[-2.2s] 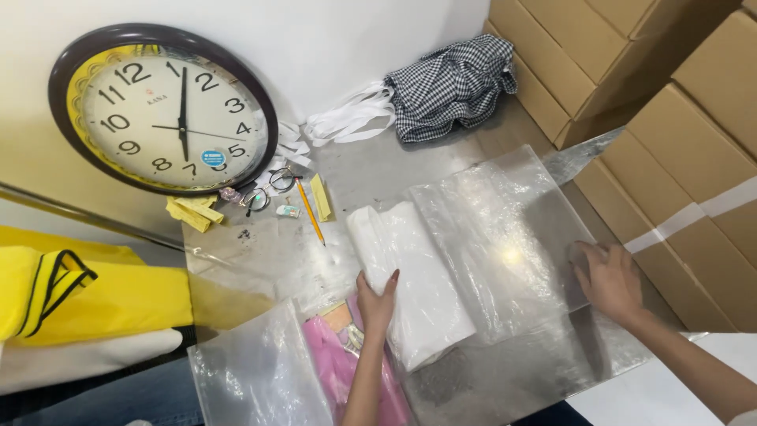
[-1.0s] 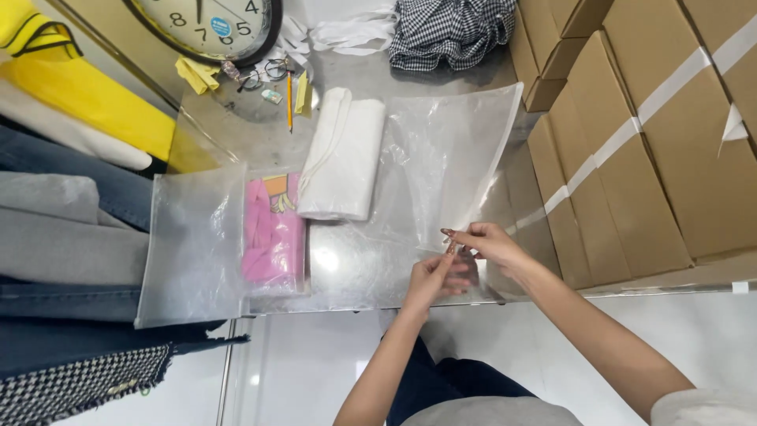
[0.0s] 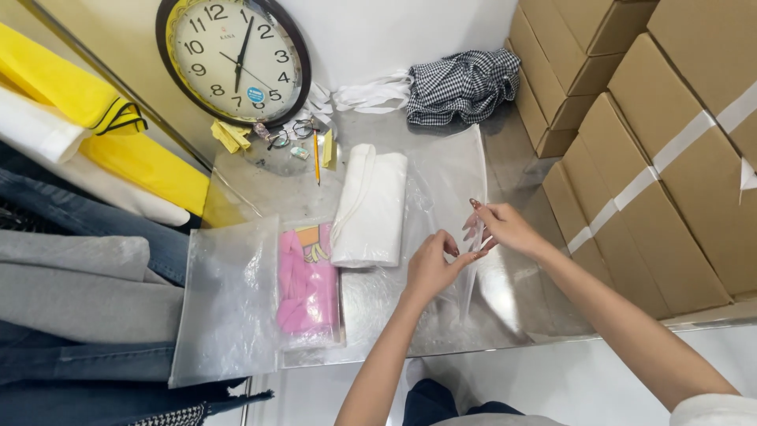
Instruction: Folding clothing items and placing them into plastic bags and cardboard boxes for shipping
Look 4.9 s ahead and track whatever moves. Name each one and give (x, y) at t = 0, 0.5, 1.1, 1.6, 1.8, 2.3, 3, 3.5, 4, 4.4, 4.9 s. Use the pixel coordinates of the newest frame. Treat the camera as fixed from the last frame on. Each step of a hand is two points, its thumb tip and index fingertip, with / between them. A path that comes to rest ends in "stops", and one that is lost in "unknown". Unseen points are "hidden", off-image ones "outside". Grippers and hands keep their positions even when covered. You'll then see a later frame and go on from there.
folded white garment: (370, 207) (370, 207) (370, 207) (370, 207) (370, 207) (370, 207) (373, 214) (381, 220) (380, 225) (385, 226) (382, 238)
large clear plastic zip bag: (432, 213) (435, 213) (433, 211) (435, 212) (439, 213) (463, 233) (482, 259) (488, 268) (488, 278) (492, 267) (481, 261)
left hand: (478, 256)/(453, 253) (484, 264)/(467, 255) (459, 227)/(454, 243) (451, 224)/(446, 243) (434, 218)/(433, 238) (431, 218)/(426, 236) (358, 203)/(362, 204) (366, 195)/(363, 212) (363, 207)/(363, 220) (363, 208)/(366, 218) (335, 204)/(344, 217)
right hand: (473, 202)/(467, 222) (476, 221)/(479, 229) (461, 209)/(461, 216) (462, 212)/(474, 225) (473, 213)/(481, 224) (520, 231)/(544, 217) (433, 216)/(434, 212) (441, 224)/(447, 227) (409, 207)/(418, 211) (391, 194)/(407, 204) (394, 215)/(401, 215)

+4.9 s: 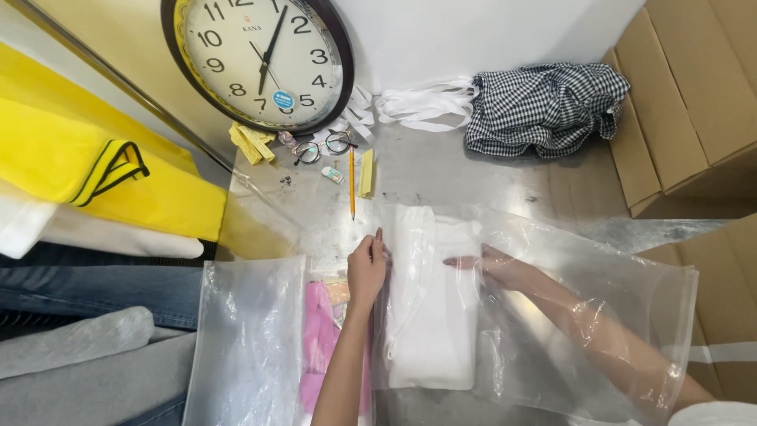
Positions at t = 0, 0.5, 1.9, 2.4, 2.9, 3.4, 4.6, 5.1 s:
folded white garment: (433, 298) (459, 282) (564, 209) (534, 120) (541, 82) (541, 112) (528, 111) (534, 108)
large clear plastic zip bag: (532, 308) (497, 273) (445, 261) stops
left hand: (376, 239)/(385, 254) (342, 242)/(352, 251) (560, 214)/(550, 184) (492, 138)/(480, 134) (465, 108)/(472, 102) (467, 126)/(475, 123) (478, 118)/(451, 115) (484, 116)/(459, 110)
right hand: (448, 266)/(452, 257) (488, 258)/(483, 240) (577, 239)/(602, 219) (521, 149)/(514, 126) (585, 135)/(618, 143) (580, 113)/(599, 136) (591, 141)/(626, 136) (577, 131)/(596, 113)

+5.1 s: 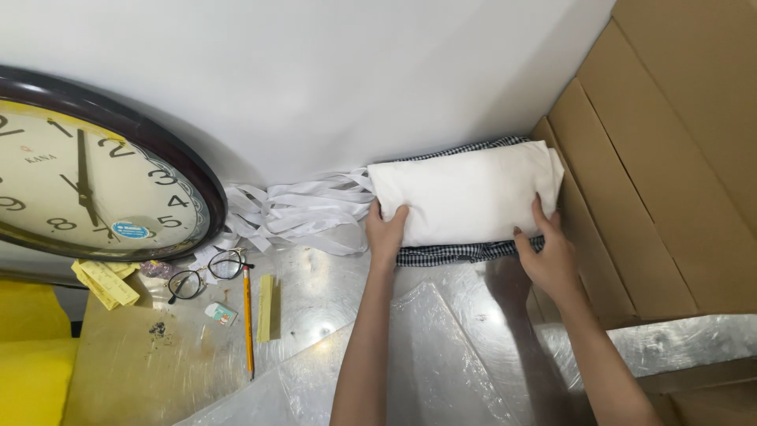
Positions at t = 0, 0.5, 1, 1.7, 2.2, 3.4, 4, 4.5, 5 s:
large clear plastic zip bag: (402, 367) (402, 367) (389, 390) (446, 395) (461, 413) outside stops
left hand: (408, 205)/(380, 192) (380, 234)/(354, 215) (386, 423)/(370, 389) outside outside outside outside outside outside/(399, 408)
right hand: (517, 228)/(536, 198) (545, 252)/(551, 226) (542, 378)/(539, 357) outside outside outside/(532, 420) outside/(549, 414) (534, 423)/(534, 383) outside/(395, 400)

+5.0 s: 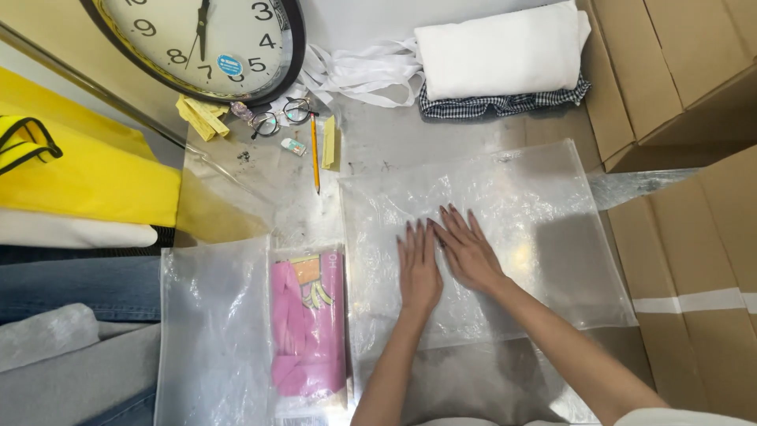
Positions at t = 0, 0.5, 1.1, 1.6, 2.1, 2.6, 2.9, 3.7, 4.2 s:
large clear plastic zip bag: (479, 251) (479, 251) (479, 251) (479, 251) (479, 252) (495, 250) (473, 257) (457, 264) (467, 264)
left hand: (430, 255)/(431, 223) (388, 223)/(351, 211) (412, 196)/(405, 168) (384, 190)/(371, 169) (478, 258)/(471, 227) (529, 257)/(514, 227) (428, 239)/(432, 233) (402, 266)/(393, 267) (404, 271)/(397, 272)
right hand: (442, 244)/(428, 222) (572, 191)/(580, 173) (442, 193)/(431, 167) (571, 180)/(577, 156) (586, 232)/(612, 217) (567, 222)/(566, 224) (447, 254)/(454, 255) (459, 247)/(454, 250) (515, 230)/(514, 229)

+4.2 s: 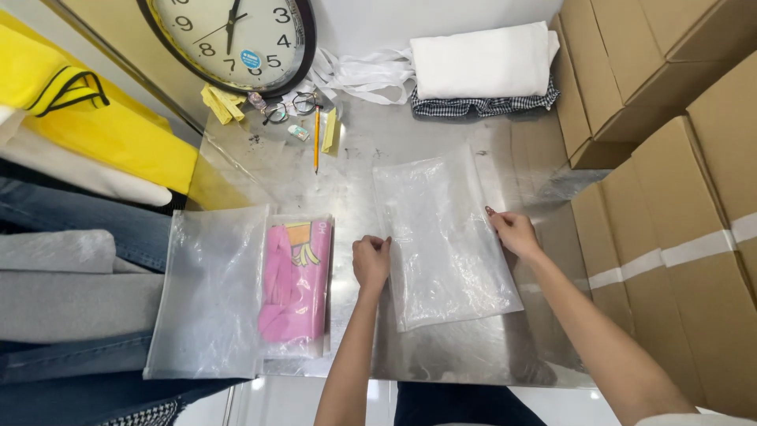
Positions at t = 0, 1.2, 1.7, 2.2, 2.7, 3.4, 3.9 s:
large clear plastic zip bag: (445, 240) (248, 288) (235, 290) (227, 289) (226, 291) (228, 281) (228, 281)
left hand: (387, 243)/(381, 245) (199, 289)/(203, 285) (184, 288)/(187, 280) (177, 289)/(162, 275) (248, 310)/(232, 288) (217, 306)/(216, 284) (273, 297)/(276, 275)
right hand: (493, 216)/(493, 218) (289, 276)/(295, 257) (278, 279)/(285, 265) (277, 266)/(290, 255) (233, 274)/(235, 247) (236, 337)/(228, 298) (337, 267)/(360, 243)

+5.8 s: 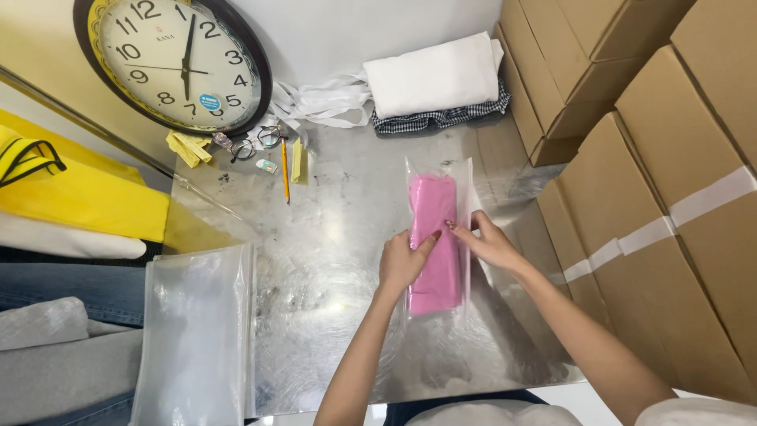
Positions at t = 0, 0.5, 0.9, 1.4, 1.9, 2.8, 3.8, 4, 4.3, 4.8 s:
folded pink printed garment: (434, 244) (413, 254) (409, 255) (338, 265) (339, 259) (344, 243) (349, 242) (359, 247) (358, 249) (331, 262)
clear plastic zip bag: (440, 243) (441, 251) (424, 254) (400, 254) (410, 256) (415, 253) (426, 280) (437, 285) (441, 290) (426, 289)
left hand: (437, 242)/(430, 243) (405, 250)/(396, 261) (375, 251)/(371, 255) (307, 236)/(319, 247) (324, 243)/(312, 242) (469, 268)/(458, 270) (393, 253)/(392, 251) (331, 241)/(332, 232) (335, 242)/(331, 238) (315, 224)/(325, 228)
right hand: (455, 227)/(464, 224) (481, 231)/(493, 209) (439, 225)/(436, 239) (437, 235)/(437, 226) (476, 241)/(489, 240) (491, 242)/(488, 259) (401, 253)/(394, 246) (380, 242)/(389, 253) (369, 232)/(387, 239) (319, 245)/(354, 227)

